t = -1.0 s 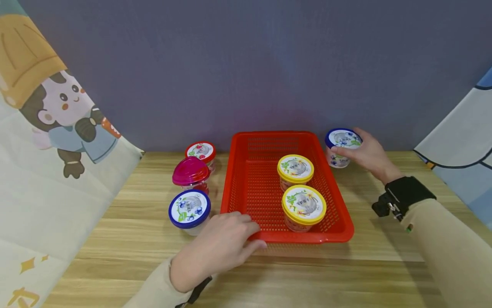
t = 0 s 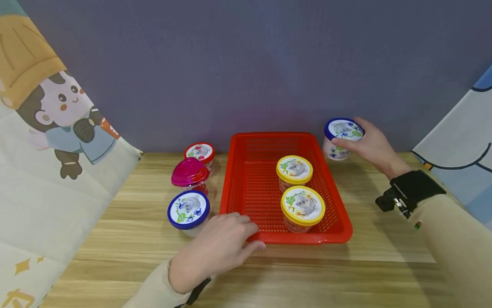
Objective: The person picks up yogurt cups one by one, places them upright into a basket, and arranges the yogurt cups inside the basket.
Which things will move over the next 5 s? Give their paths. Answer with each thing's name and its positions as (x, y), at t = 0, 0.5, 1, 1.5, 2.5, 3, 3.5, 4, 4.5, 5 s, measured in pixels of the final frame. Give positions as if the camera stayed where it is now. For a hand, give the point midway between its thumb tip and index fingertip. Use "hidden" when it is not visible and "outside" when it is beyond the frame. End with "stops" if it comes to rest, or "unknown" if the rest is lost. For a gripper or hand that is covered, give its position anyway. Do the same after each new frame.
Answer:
blue-lidded yogurt cup: (342, 138) (337, 134) (332, 130) (322, 130) (310, 131) (304, 133) (303, 135) (301, 136) (298, 137) (297, 138)

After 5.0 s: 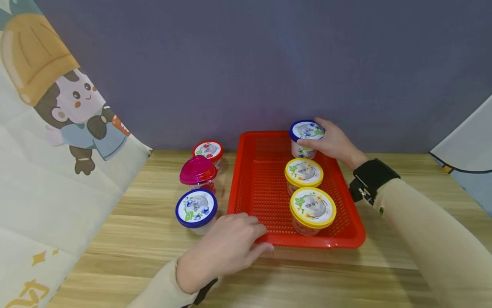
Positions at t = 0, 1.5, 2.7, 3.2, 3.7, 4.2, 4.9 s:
blue-lidded yogurt cup: (307, 138) (302, 151) stops
left hand: (270, 246) (278, 235) (275, 242) stops
right hand: (311, 128) (318, 122) (328, 143) (332, 160) (336, 176) (335, 201) (335, 236)

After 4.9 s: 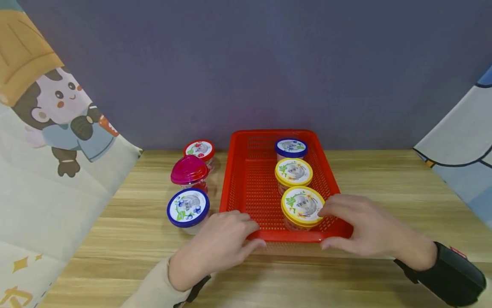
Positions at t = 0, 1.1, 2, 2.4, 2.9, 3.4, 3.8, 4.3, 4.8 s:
left hand: (262, 243) (262, 242) (233, 211) (204, 201) (189, 202) (192, 203) (191, 203) (194, 201) (198, 198)

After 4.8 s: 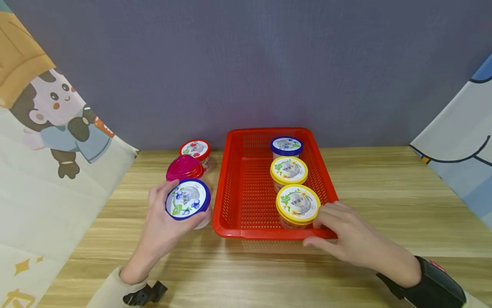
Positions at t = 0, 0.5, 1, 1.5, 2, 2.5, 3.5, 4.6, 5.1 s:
blue-lidded yogurt cup: (189, 204) (189, 199) (185, 192) (193, 185) (212, 181) (231, 183) (251, 193) (256, 198) (254, 205)
left hand: (192, 198) (193, 194) (189, 187) (197, 180) (218, 178) (238, 179) (258, 191) (262, 195) (263, 200)

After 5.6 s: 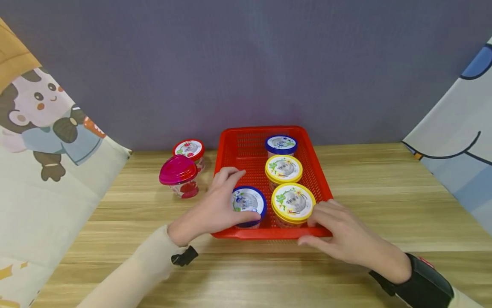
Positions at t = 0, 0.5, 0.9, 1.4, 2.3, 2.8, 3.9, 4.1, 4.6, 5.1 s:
yogurt cup with pink domed lid: (181, 176) (181, 176) (181, 176) (181, 176) (182, 176) (183, 176) (184, 173) (184, 172) (188, 168) (190, 157)
left hand: (254, 193) (242, 185) (231, 180) (211, 171) (182, 159) (183, 162) (184, 163) (184, 163) (188, 158) (189, 148)

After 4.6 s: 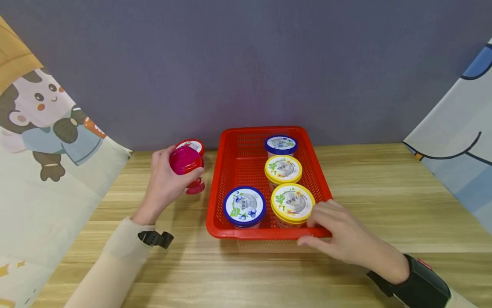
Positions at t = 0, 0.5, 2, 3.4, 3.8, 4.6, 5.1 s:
yogurt cup with pink domed lid: (188, 168) (189, 157) (220, 137) (242, 133) (243, 135) (243, 141) (244, 146)
left hand: (188, 158) (188, 148) (223, 125) (244, 120) (247, 125) (248, 132) (249, 138)

